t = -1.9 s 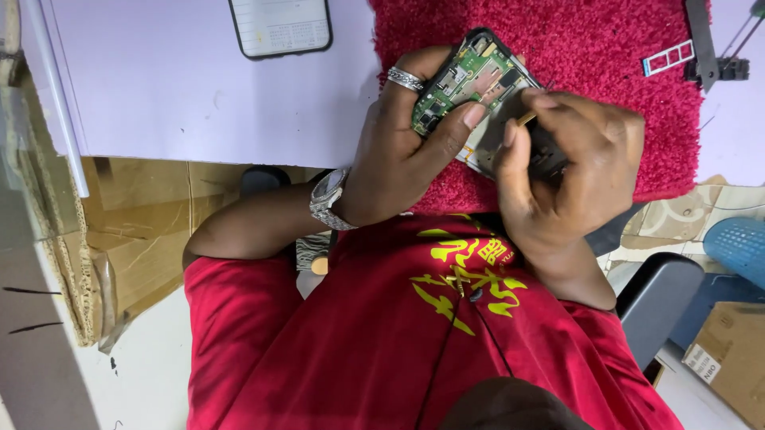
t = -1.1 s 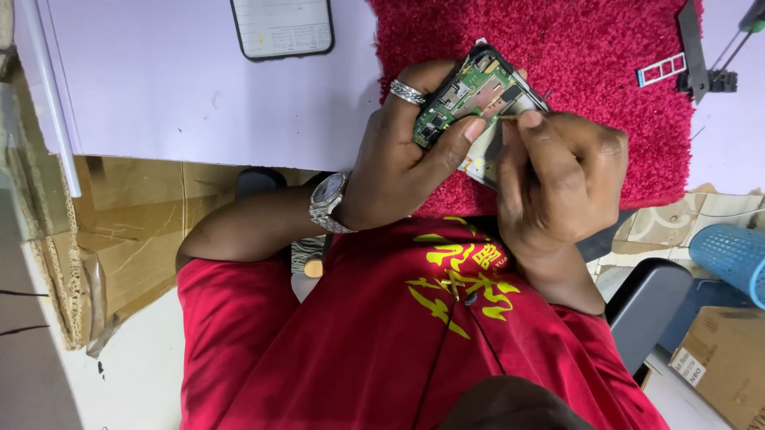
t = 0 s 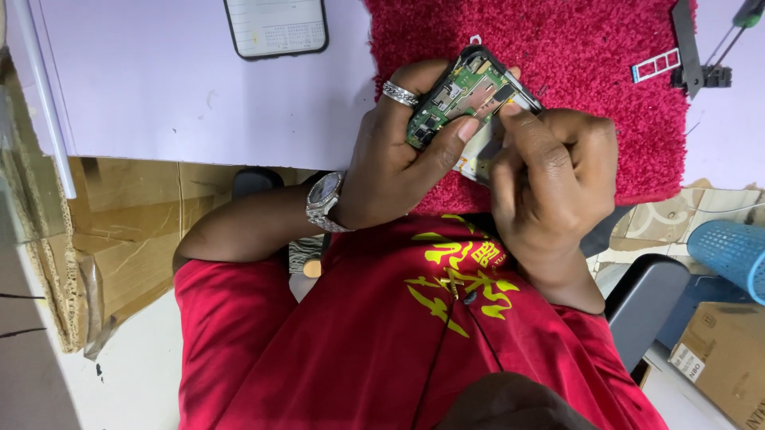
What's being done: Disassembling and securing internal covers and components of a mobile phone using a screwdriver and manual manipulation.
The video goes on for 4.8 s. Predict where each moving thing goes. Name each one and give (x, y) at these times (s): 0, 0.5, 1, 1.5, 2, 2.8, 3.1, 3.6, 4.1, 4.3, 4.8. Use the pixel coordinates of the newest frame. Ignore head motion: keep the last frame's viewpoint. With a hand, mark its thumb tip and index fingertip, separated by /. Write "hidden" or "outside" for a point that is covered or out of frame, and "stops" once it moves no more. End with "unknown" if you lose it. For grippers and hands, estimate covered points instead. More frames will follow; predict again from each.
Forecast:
left hand: (469, 124)/(462, 71) (469, 129)/(464, 75) (467, 129)/(463, 72) (467, 132)/(463, 72) (460, 127)/(457, 78) (464, 111)/(457, 63) (465, 115)/(459, 69) (465, 124)/(457, 68) (466, 129)/(456, 78) (466, 132)/(458, 81) (461, 140)/(460, 83)
right hand: (526, 122)/(516, 107) (490, 128)/(518, 113) (494, 124)/(517, 110) (504, 122)/(513, 111) (484, 142)/(506, 106) (506, 126)/(530, 93) (504, 98)/(519, 93) (521, 101)/(528, 115) (508, 114)/(508, 124) (508, 116)/(506, 122) (501, 126)/(503, 121)

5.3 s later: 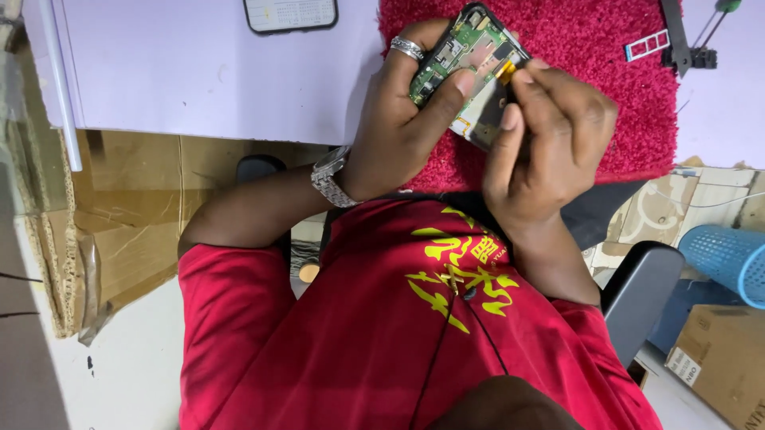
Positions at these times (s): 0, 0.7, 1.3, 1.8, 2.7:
opened smartphone chassis: (494, 91) (489, 85) (484, 87) (488, 109) (468, 96)
left hand: (467, 77)/(463, 39) (465, 74)/(458, 25) (460, 70)/(453, 49) (445, 67)/(451, 39) (432, 52)/(464, 13)
right hand: (510, 107)/(518, 77) (488, 106)/(501, 75) (447, 143)/(542, 71) (456, 147)/(546, 93) (492, 189)/(602, 101)

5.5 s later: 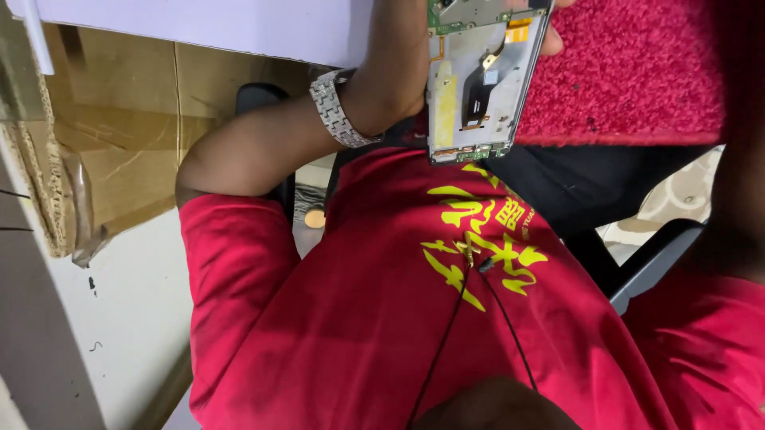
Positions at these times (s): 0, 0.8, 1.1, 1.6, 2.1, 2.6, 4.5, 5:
opened smartphone chassis: (483, 50) (467, 67) (469, 67) (483, 64) (508, 58) (516, 119) (538, 67) (542, 42)
black camera and motherboard cover: hidden outside outside outside outside (525, 80) outside hidden
left hand: (412, 14)/outside outside outside outside outside (508, 107)/(519, 55) outside unknown

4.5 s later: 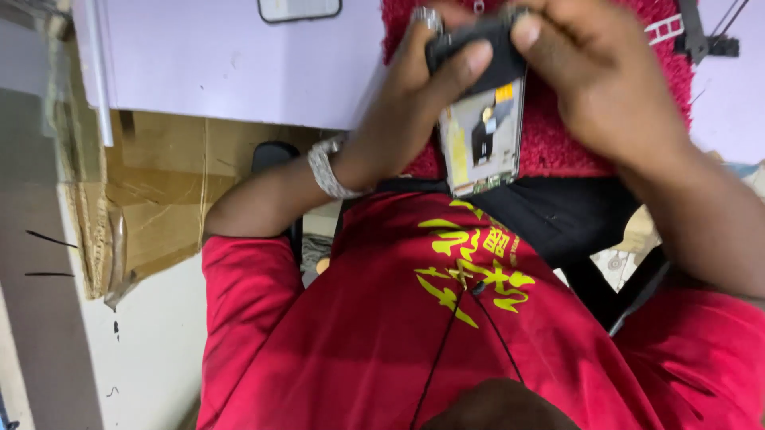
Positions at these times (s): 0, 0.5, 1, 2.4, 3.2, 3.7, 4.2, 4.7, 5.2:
opened smartphone chassis: (480, 110) (486, 91) (491, 76) (482, 72) (481, 72) (478, 75) (476, 73) (479, 76) (481, 80)
black camera and motherboard cover: (476, 55) hidden hidden hidden hidden hidden (442, 42) hidden hidden

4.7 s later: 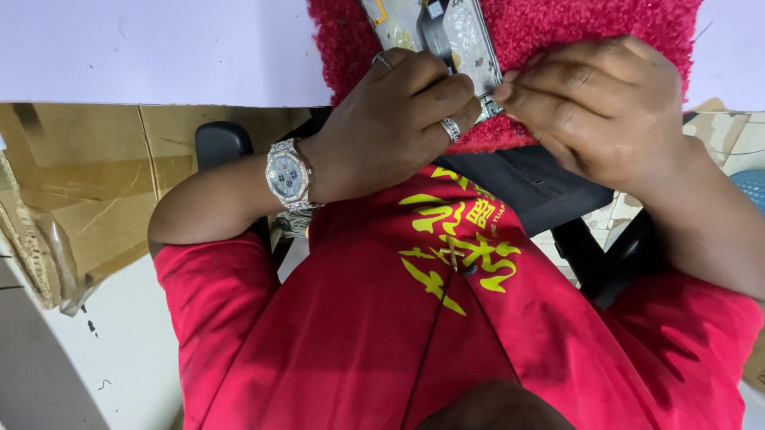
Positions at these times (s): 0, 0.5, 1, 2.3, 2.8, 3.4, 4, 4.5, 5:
left hand: (465, 112)/(473, 102) (456, 106)/(465, 89) (454, 115)/(453, 99) (479, 87)/(453, 90) (473, 97)/(469, 92) (471, 97)/(459, 87) (481, 92)/(448, 96) (479, 82)/(453, 95) (480, 85)/(463, 96)
right hand: (515, 115)/(502, 103) (515, 116)/(490, 101) stops

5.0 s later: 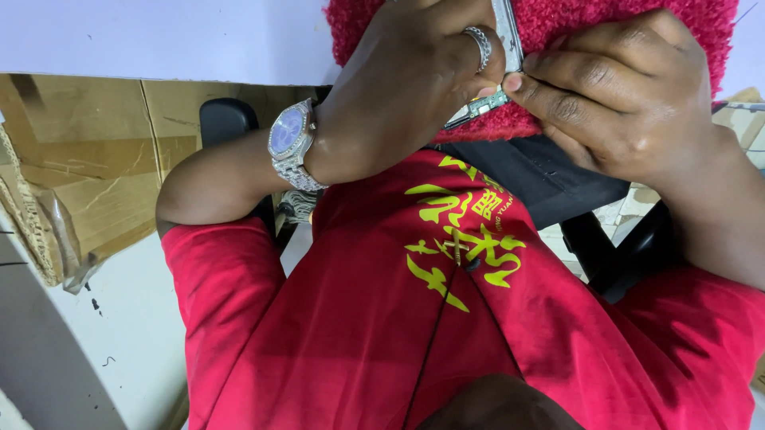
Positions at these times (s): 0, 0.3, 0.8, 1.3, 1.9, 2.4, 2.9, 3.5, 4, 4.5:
opened smartphone chassis: (452, 14) (454, 16) (452, 17) (447, 18) (450, 18) (446, 19) (447, 27) (448, 10) outside outside
left hand: (502, 68)/(484, 79) (501, 68)/(479, 85) (500, 59)/(471, 88) (492, 50)/(452, 85) (485, 61)/(478, 82) (480, 57)/(456, 84) (485, 73)/(466, 80) (490, 153)/(477, 104) (490, 144)/(485, 111) (490, 106)/(489, 99)
right hand: (530, 100)/(508, 82) (531, 97)/(507, 83) (533, 92)/(506, 97) (515, 82)/(501, 98) (516, 74)/(498, 95) (529, 85)/(502, 87) (522, 99)/(497, 86) (552, 88)/(519, 81) unknown

